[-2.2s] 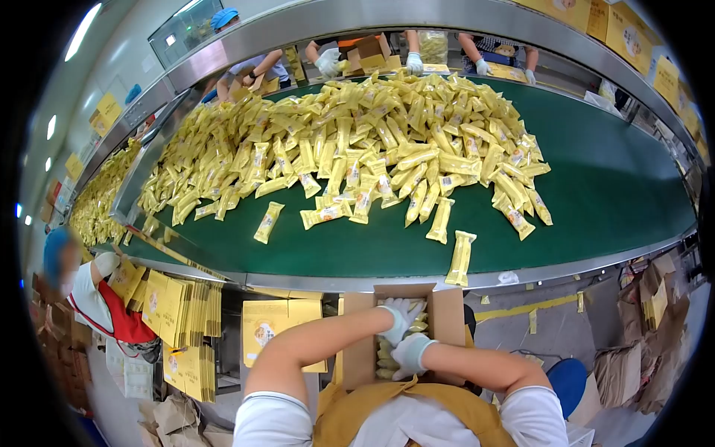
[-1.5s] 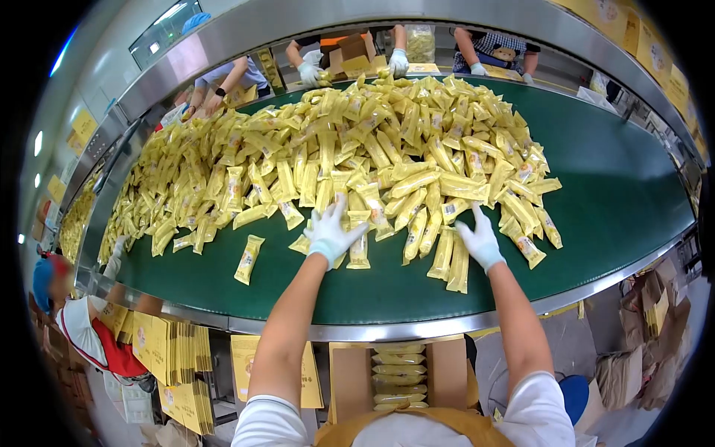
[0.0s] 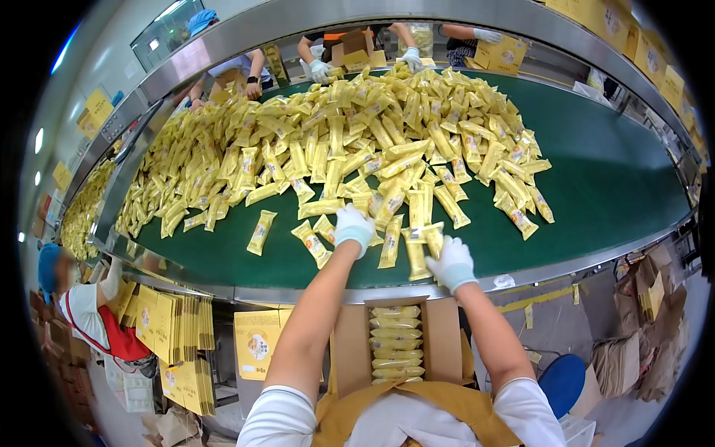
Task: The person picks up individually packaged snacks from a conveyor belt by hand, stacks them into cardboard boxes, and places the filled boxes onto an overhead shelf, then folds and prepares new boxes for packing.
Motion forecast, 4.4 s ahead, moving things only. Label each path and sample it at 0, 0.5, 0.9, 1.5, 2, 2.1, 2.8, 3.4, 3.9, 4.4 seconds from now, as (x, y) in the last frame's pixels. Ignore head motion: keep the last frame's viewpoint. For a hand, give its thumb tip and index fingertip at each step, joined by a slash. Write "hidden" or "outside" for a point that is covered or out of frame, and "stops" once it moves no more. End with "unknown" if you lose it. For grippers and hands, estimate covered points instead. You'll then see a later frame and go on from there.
bunch of yellow snack packets: (427, 235) (438, 242) (400, 261) (430, 268) (448, 265) (446, 263) (432, 240) (436, 256) stops
bunch of yellow snack packets: (349, 218) (326, 233) (312, 229) (328, 234) (325, 251) (326, 253) (317, 259) (311, 251) (313, 262) (284, 236)
left hand: (372, 220)/(353, 212) (339, 246)/(323, 233) (323, 239)/(305, 227) (317, 247)/(319, 230) (337, 267)/(307, 233) (337, 272)/(310, 237) (328, 278)/(310, 256) (325, 271)/(301, 243) (326, 275)/(307, 251) (289, 233)/(288, 232)
right hand: (430, 257)/(446, 243) (443, 256)/(447, 240) (416, 259)/(413, 255) (450, 265)/(445, 262) (451, 292)/(467, 247) (448, 291)/(466, 250) (425, 265)/(446, 236) (435, 285)/(451, 253) stops

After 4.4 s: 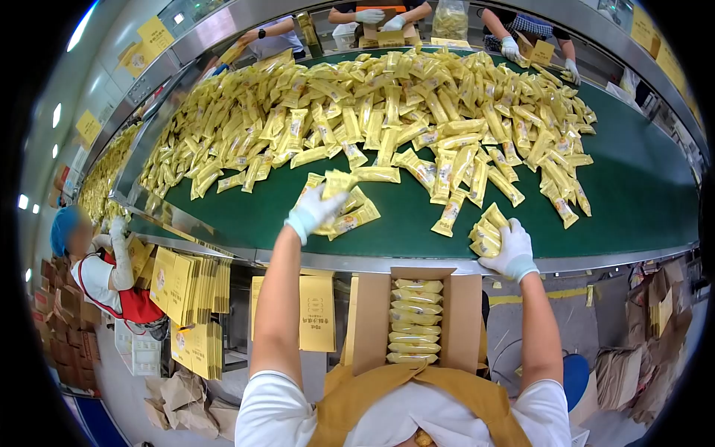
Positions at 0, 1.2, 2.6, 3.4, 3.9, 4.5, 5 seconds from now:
bunch of yellow snack packets: (489, 232) (489, 232) (482, 233) (386, 348) (377, 337) stops
bunch of yellow snack packets: (341, 199) (329, 198) (306, 201) (418, 306) (408, 318) (396, 304) (380, 299)
single yellow snack packet: hidden (352, 238) (352, 238) (352, 238) (352, 238) (429, 205) outside
left hand: (348, 196)/(343, 196) (347, 214)/(321, 189) (317, 207)/(289, 188) (406, 327)/(414, 274) (394, 322)/(414, 286) (407, 318)/(410, 282) (401, 316)/(410, 283)
right hand: (484, 261)/(502, 231) (482, 257)/(501, 233) (470, 262)/(500, 209) (382, 359)/(373, 328) (352, 291)/(362, 286) (436, 226)/(444, 215) outside

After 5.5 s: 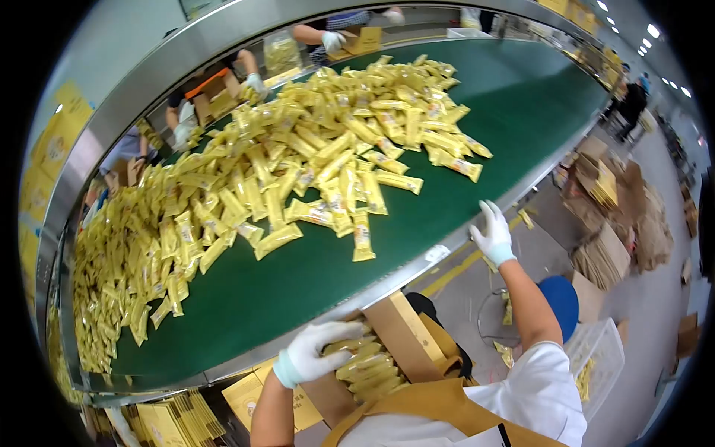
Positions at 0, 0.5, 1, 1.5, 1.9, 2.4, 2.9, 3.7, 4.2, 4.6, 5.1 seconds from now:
bunch of yellow snack packets: hidden (297, 225) (244, 300) (227, 331) (249, 301) (271, 269) (266, 269) (263, 295) (235, 300) (285, 368) (328, 362)
bunch of yellow snack packets: hidden (362, 184) (348, 224) (376, 237) (382, 242) (359, 268) (358, 218) (360, 244) (326, 363) (343, 401) (347, 407)
left hand: (344, 355)/(359, 329) (344, 229)/(332, 198) (280, 293)/(262, 269) (239, 341)/(228, 318) (249, 311)/(251, 290) (279, 272)/(262, 272) (266, 281)/(257, 263) (280, 313)/(247, 279) (252, 307)/(224, 287) (312, 394)/(266, 331) (347, 377)/(338, 346)
right hand: (473, 228)/(483, 202) (348, 184)/(359, 171) (335, 241)/(335, 214) (384, 248)/(379, 227) (387, 261)/(383, 236) (366, 287)/(373, 268) (372, 223)/(371, 213) (368, 264)/(361, 219) (346, 382)/(310, 338) (351, 401)/(328, 390) (370, 410)/(350, 398)

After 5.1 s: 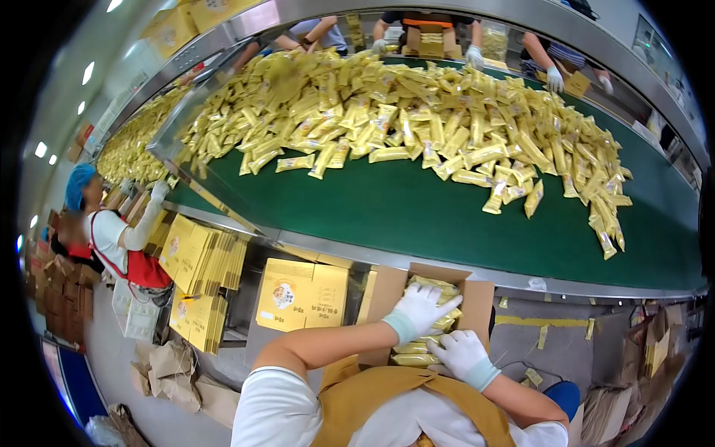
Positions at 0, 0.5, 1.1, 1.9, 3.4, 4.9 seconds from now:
open cardboard box: (428, 318) (439, 305) (436, 309) (456, 247) hidden hidden
bunch of yellow snack packets: (436, 304) (425, 303) (421, 317) hidden hidden hidden
bunch of yellow snack packets: (418, 350) (435, 344) (435, 344) hidden hidden hidden
heap of yellow snack packets: hidden hidden hidden (408, 104) (438, 147) (409, 170)
flattened yellow carton: hidden hidden hidden (417, 323) (417, 323) (402, 316)
left hand: (439, 326)/(455, 297) (435, 361)/(444, 312) (428, 354)/(434, 316) (429, 308)/(380, 249) (384, 121)/(369, 116) (371, 286)/(349, 276)
right hand: (434, 365)/(432, 344) (447, 351)/(447, 346) (453, 292)/(456, 287) (517, 260)/(520, 275) (505, 147)/(506, 149) (450, 302)/(469, 298)

